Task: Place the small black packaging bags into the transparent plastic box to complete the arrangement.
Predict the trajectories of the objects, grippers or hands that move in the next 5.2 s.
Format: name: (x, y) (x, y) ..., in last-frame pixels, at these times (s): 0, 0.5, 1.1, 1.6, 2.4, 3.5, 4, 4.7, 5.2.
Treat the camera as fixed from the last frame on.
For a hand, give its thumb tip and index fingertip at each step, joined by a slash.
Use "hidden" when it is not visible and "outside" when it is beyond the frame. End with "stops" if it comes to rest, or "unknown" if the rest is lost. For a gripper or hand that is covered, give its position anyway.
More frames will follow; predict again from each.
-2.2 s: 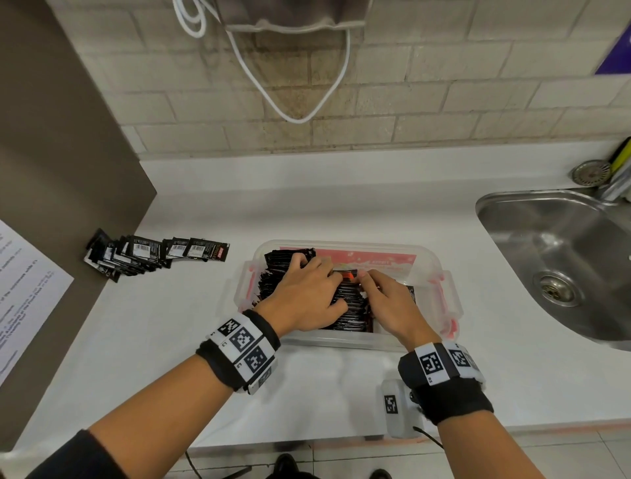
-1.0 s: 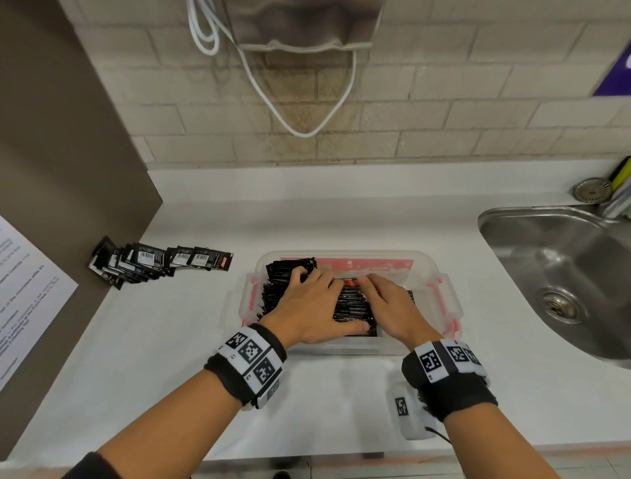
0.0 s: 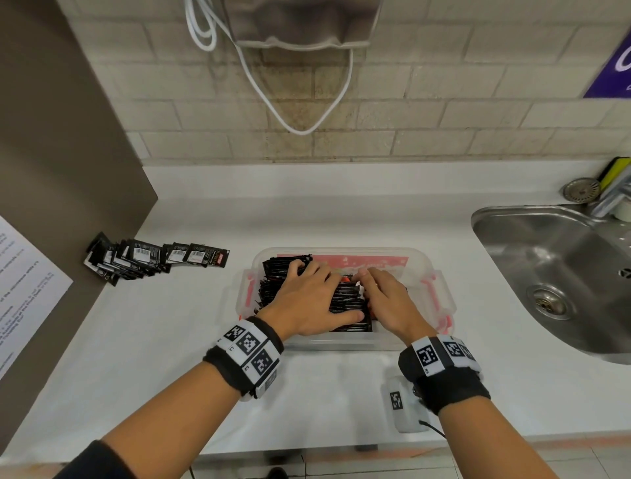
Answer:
bunch of small black sachets: (195, 255) (195, 255) (195, 255) (166, 254) (179, 255) (165, 239) (184, 201) (264, 210) (322, 230)
left hand: (361, 313)/(341, 277) (362, 311)/(342, 275) (308, 265)/(302, 238) (150, 251)/(140, 239) (136, 250)/(121, 245) (162, 240)/(147, 221) (189, 207)/(189, 188) (287, 193)/(290, 198) (354, 242)/(363, 230)
right hand: (362, 270)/(354, 285) (364, 267)/(356, 278) (310, 245)/(311, 232) (164, 261)/(174, 234) (177, 270)/(202, 232) (158, 254)/(158, 240) (171, 230)/(182, 193) (237, 261)/(295, 168) (298, 261)/(313, 188)

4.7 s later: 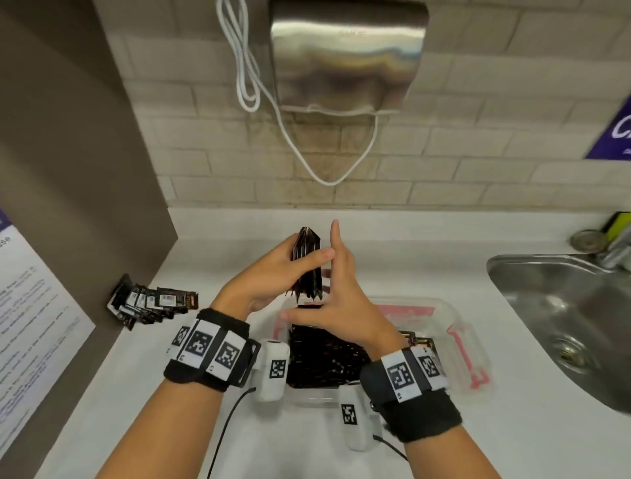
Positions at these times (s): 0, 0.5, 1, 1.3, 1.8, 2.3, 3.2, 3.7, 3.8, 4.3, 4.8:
bunch of small black sachets: (308, 263) (371, 286) (412, 277) (394, 291) (376, 319) (373, 329) (377, 329) (376, 330) (376, 329) (359, 330) (359, 330)
left hand: (333, 248)/(332, 251) (406, 301)/(407, 285) (407, 296)/(407, 280) (391, 306)/(390, 287) (362, 325)/(365, 308) (368, 325)/(366, 313) (368, 337)/(363, 313) (373, 343)/(357, 318) (373, 341)/(359, 316) (289, 293)/(293, 287) (147, 324)/(132, 318)
right hand: (281, 314)/(338, 223) (344, 317)/(360, 244) (381, 307)/(416, 256) (403, 296)/(398, 275) (389, 323)/(378, 311) (387, 320)/(376, 309) (391, 319)/(375, 312) (392, 312)/(377, 320) (392, 310)/(378, 317) (344, 285)/(337, 271) (176, 322)/(183, 295)

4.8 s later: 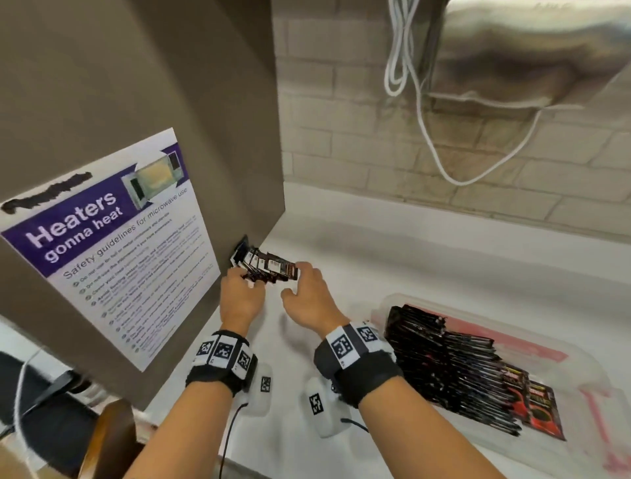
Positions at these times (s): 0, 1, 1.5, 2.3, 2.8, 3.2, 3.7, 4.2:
bunch of small black sachets: (270, 266) (255, 265) (272, 257) (334, 228) (451, 241) (511, 263) (506, 285) (499, 297)
left hand: (258, 283)/(247, 275) (248, 275)/(240, 270) (253, 268)/(243, 272) (336, 232)/(344, 223) (441, 236)/(449, 222) (502, 262)/(519, 247) (513, 302)/(504, 287) (495, 314)/(508, 298)
right hand: (286, 289)/(294, 266) (260, 277)/(268, 252) (269, 270)/(281, 259) (324, 257)/(347, 220) (454, 259)/(463, 243) (564, 229)/(510, 251) (524, 266)/(523, 276) (540, 309)/(502, 315)

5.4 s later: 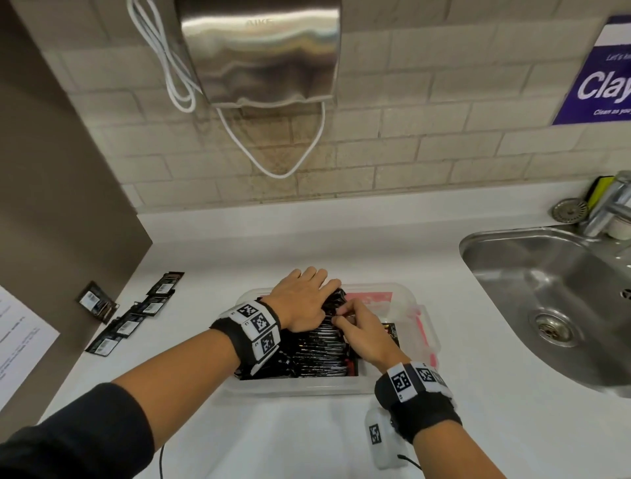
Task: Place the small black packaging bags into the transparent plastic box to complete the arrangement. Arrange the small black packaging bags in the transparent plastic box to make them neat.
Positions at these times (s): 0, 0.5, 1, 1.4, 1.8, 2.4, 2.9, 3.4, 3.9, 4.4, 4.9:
bunch of small black sachets: (334, 300) (334, 309) (333, 306) (328, 307) (327, 307) (319, 306) (318, 305) (321, 305) (321, 305) hidden hidden
small bunch of black sachets: (136, 315) (136, 315) (136, 315) (136, 315) (136, 315) (136, 315) (136, 315) (136, 315) (145, 307) (154, 308) (155, 319)
left hand: (323, 306)/(336, 277) (320, 306)/(344, 287) (339, 331)/(327, 294) (342, 340)/(319, 299) (341, 342)/(317, 299) (320, 328)/(293, 293) (307, 321)/(284, 291) (162, 301)/(161, 295) (119, 324)/(101, 326) (122, 323)/(107, 319) (123, 340)/(118, 325)
right hand: (333, 316)/(336, 313) (333, 319)/(342, 312) (332, 313)/(332, 305) (346, 303)/(328, 317) (347, 293)/(324, 308) (339, 287)/(332, 290) (341, 285)/(308, 303) (201, 278)/(233, 242) (123, 341)/(149, 304) (146, 322)/(153, 284) (156, 312)/(159, 302)

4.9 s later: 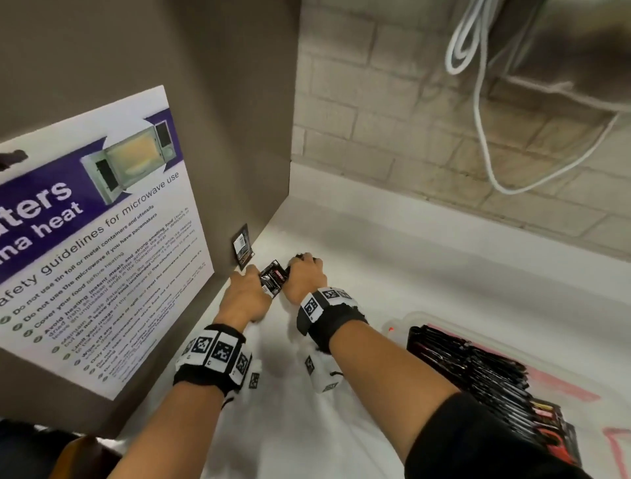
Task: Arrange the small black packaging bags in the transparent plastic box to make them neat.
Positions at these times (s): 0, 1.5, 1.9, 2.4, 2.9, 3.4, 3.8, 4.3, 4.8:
small bunch of black sachets: (275, 277) (493, 380) stops
single black sachet with barcode: (242, 247) (242, 247) (242, 247) (242, 247) (243, 247) (262, 247) (366, 256) (543, 437) (545, 472)
left hand: (260, 298)/(254, 277) (471, 369)/(473, 359) (462, 343)/(461, 335) (300, 275)/(297, 266) (261, 276)/(245, 266) (265, 263)/(256, 252) (350, 265)/(363, 251) (489, 420)/(505, 427) (456, 448)/(483, 448)
right hand: (290, 278)/(291, 267) (497, 400)/(497, 363) (497, 382)/(495, 356) (321, 294)/(323, 266) (246, 253)/(258, 231) (262, 245)/(256, 242) (370, 257)/(364, 249) (527, 443)/(532, 432) (524, 476)/(520, 466)

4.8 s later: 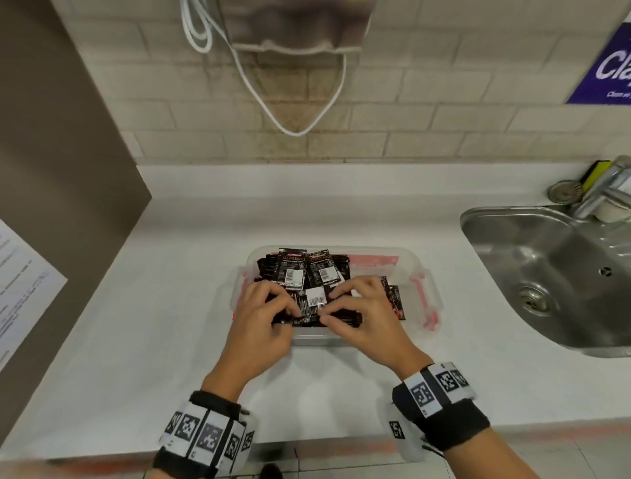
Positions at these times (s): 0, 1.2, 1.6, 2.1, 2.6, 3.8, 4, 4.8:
transparent plastic box with red latches: (337, 294) (303, 296) (303, 296) (298, 295) (297, 293) (305, 295) stops
single black sachet with barcode: (314, 301) (293, 307) (293, 307) (293, 307) (293, 307) hidden hidden hidden
black sachets with red cup print: (393, 299) (393, 299) (367, 305) (368, 304) (369, 312) (367, 275) (368, 274) (370, 270)
left hand: (282, 322)/(298, 313) (292, 251)/(287, 231) (357, 286)/(363, 284) (357, 302)/(365, 284) (369, 321)/(368, 303) (358, 263)/(358, 261) (354, 257)/(357, 255) (351, 253)/(360, 248)
right hand: (322, 316)/(322, 312) (396, 269)/(389, 253) (399, 271)/(390, 251) (396, 268)/(389, 251) (396, 267)/(389, 250) (377, 287)/(371, 287) (373, 291)/(366, 287) (371, 294)/(364, 281)

